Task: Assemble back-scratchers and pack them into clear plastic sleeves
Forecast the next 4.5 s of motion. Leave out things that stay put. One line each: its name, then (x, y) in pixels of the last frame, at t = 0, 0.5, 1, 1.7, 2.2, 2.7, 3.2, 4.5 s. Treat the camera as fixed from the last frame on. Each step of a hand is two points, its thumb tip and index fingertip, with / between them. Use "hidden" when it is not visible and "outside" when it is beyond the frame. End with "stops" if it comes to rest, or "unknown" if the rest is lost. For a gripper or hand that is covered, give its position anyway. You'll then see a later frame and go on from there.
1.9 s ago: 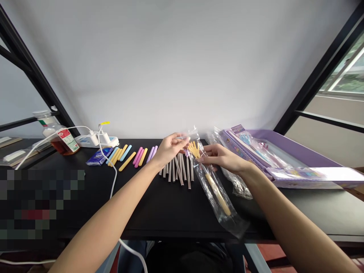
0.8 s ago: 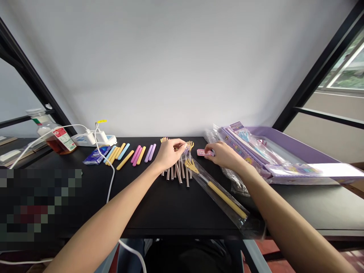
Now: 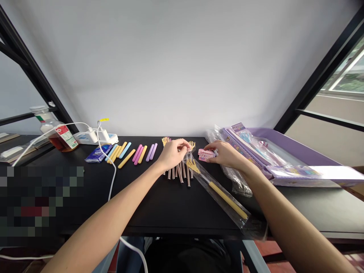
pink label card: (206, 153) (201, 151) (192, 146) stops
left hand: (186, 148)/(191, 151) (186, 149)/(192, 148) (188, 153)/(195, 146) (184, 150)/(194, 145) (188, 150)/(193, 143) stops
right hand: (209, 159)/(204, 150) (202, 150)/(200, 152) (201, 146)/(193, 145) (198, 149)/(189, 149) (199, 150)/(190, 145) (198, 149)/(189, 147) (198, 153)/(187, 148) (197, 153)/(188, 148)

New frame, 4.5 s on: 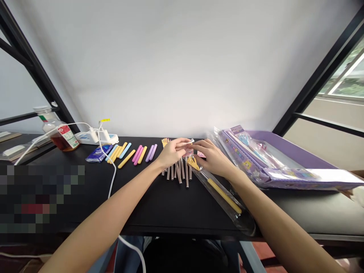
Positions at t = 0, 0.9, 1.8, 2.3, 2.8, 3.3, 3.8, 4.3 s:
yellow back-scratcher in clear sleeve: (214, 185) (214, 184) (193, 159) (181, 147) (178, 145) (191, 144) (264, 130) (264, 153)
pink label card: (188, 146) (184, 150) (170, 124) (157, 117) (154, 119) (162, 122) (245, 100) (251, 132)
left hand: (187, 152)/(192, 142) (184, 152)/(187, 145) (187, 138)/(184, 143) (175, 129)/(172, 133) (175, 133)/(173, 134) (192, 133)/(184, 136) (244, 136)/(240, 139) (255, 152)/(253, 150)
right hand: (196, 155)/(187, 149) (201, 178)/(208, 166) (194, 162)/(198, 152) (195, 169)/(196, 165) (204, 151)/(199, 147) (210, 157)/(203, 146) (264, 135)/(266, 142) (261, 151)/(261, 148)

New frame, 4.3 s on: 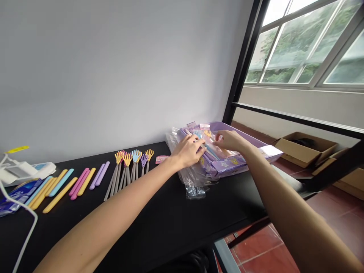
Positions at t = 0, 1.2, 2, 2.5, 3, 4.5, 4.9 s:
yellow claw on metal rod: (148, 163) (148, 163) (144, 157) (125, 152) (136, 151) (134, 179) (134, 179)
purple handle grip: (103, 173) (103, 173) (103, 173) (102, 171) (102, 162) (117, 164) (120, 167)
purple claw on telescopic metal rod: (143, 167) (143, 167) (143, 167) (143, 167) (143, 167) (148, 177) (148, 171)
left hand: (206, 148)/(206, 145) (132, 164)/(132, 170) (126, 169)/(129, 170) (98, 178)/(99, 177) (98, 165)/(104, 162) (113, 173)/(120, 153) (117, 176)/(123, 156)
right hand: (215, 143)/(215, 140) (150, 167)/(148, 168) (144, 159)/(148, 153) (125, 153)/(129, 146) (135, 154)/(135, 151) (148, 174)/(150, 173) (145, 168)/(147, 164)

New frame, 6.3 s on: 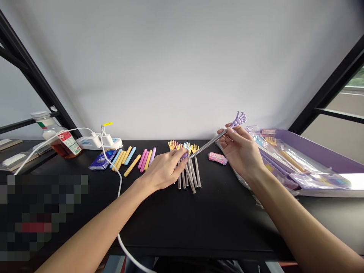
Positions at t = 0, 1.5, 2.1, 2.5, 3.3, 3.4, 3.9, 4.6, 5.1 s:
purple handle grip: (184, 157) (179, 157) (179, 160) (180, 163) (179, 166) (179, 166) (181, 164) (177, 155) (178, 150)
purple claw on telescopic metal rod: (219, 136) (210, 146) (210, 160) (206, 163) (204, 168) (204, 168) (206, 165) (204, 148) (229, 138)
left hand: (187, 159)/(189, 154) (184, 159)/(183, 155) (184, 161)/(179, 162) (184, 162)/(180, 165) (188, 167)/(181, 169) (188, 167)/(181, 170) (190, 166)/(187, 164) (185, 154)/(182, 155) (186, 153)/(183, 153)
right hand: (226, 129)/(231, 130) (210, 145)/(209, 143) (225, 128)/(208, 150) (213, 136)/(207, 162) (203, 145)/(201, 167) (203, 146)/(200, 168) (215, 135)/(201, 159) (205, 140)/(206, 147) (244, 123)/(238, 136)

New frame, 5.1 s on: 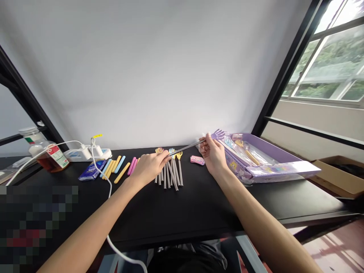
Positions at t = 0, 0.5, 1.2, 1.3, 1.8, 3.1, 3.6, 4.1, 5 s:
purple handle grip: (162, 156) (137, 154) (167, 152) (166, 151) (125, 151) (120, 150) (142, 148) (172, 158) (176, 156)
purple claw on telescopic metal rod: (197, 143) (206, 150) (192, 145) (189, 143) (197, 142) (198, 143) (199, 143) (190, 150) (184, 135)
left hand: (168, 158)/(167, 159) (149, 155)/(149, 159) (177, 152)/(174, 156) (176, 151)/(173, 156) (134, 152)/(134, 154) (126, 153)/(128, 151) (148, 148)/(150, 150) (181, 156)/(178, 162) (183, 155)/(182, 159)
right hand: (207, 132)/(206, 141) (268, 137)/(257, 146) (190, 138)/(195, 148) (187, 137)/(192, 147) (250, 127)/(249, 137) (260, 134)/(252, 141) (242, 129)/(235, 142) (182, 145)/(189, 162) (213, 134)/(210, 137)

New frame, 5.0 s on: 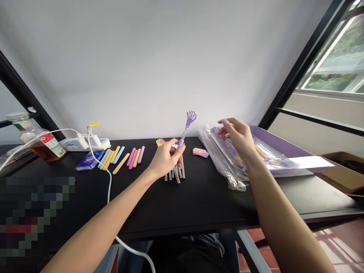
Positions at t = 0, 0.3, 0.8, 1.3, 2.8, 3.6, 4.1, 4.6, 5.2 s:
purple handle grip: (179, 147) (186, 155) (187, 155) (183, 155) (215, 144) (206, 143) (197, 146) (197, 146) (183, 146)
purple claw on telescopic metal rod: (188, 124) (198, 132) (198, 132) (180, 124) (186, 148) (178, 144) (173, 139) (168, 139) (156, 135)
clear plastic sleeve: hidden hidden (225, 149) (192, 161) (151, 145) (149, 144) (154, 142) (167, 141) (156, 135)
left hand: (187, 146)/(185, 150) (197, 152)/(193, 156) (197, 153)/(194, 157) (186, 140)/(189, 145) (168, 142)/(167, 133) (163, 136)/(165, 129) (170, 139)/(172, 128) (178, 140)/(179, 132) (167, 135)/(165, 128)
right hand: (221, 124)/(217, 128) (224, 148)/(222, 146) (228, 143)/(225, 141) (187, 155)/(183, 157) (205, 145)/(205, 145) (199, 144)/(203, 148) (192, 145)/(197, 148) (192, 146)/(196, 149) (193, 153)/(195, 151)

